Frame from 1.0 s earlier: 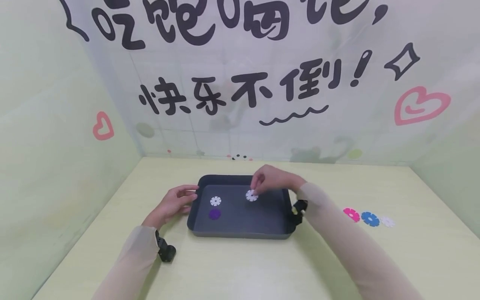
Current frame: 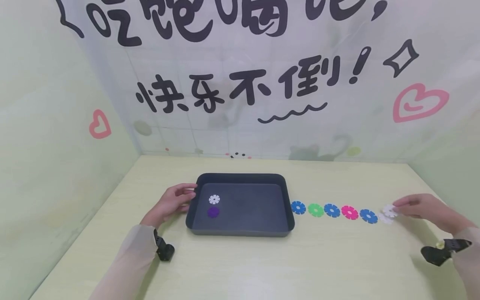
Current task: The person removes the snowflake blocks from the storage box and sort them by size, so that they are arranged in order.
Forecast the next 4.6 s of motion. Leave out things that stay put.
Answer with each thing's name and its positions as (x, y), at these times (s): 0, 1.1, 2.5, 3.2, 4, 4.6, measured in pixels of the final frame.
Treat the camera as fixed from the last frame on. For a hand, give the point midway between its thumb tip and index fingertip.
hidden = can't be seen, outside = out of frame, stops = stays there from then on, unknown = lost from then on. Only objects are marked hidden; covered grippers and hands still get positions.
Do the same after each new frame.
white snowflake block: (389, 211) (402, 217) stops
white snowflake block: (214, 199) (214, 199) (214, 199) (213, 198) (221, 197) (258, 183)
right hand: (398, 210) (403, 213) (229, 193) (216, 197) (224, 195) (261, 182)

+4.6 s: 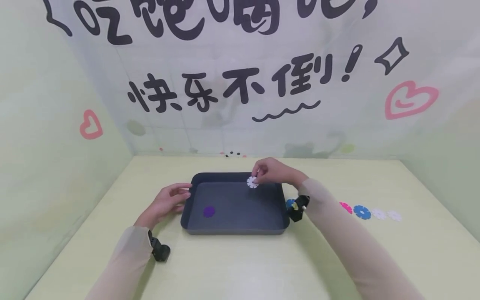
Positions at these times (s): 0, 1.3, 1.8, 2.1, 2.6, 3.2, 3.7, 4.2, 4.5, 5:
white snowflake block: (252, 182) (402, 209) (410, 215) stops
right hand: (256, 181) (409, 210) (419, 217) (418, 216) (376, 192) (273, 185) (216, 199) (209, 212) stops

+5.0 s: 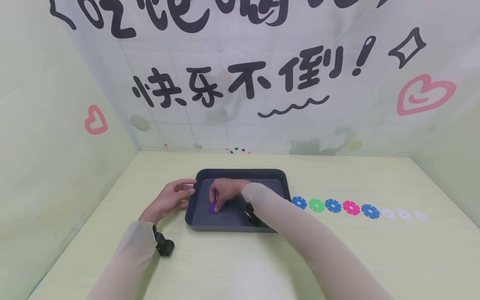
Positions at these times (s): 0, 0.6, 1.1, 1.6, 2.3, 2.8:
purple snowflake block: (213, 208) (238, 193) (285, 188) (343, 195) (417, 203) hidden
right hand: (214, 208) (241, 192) (287, 186) (348, 196) (425, 208) unknown

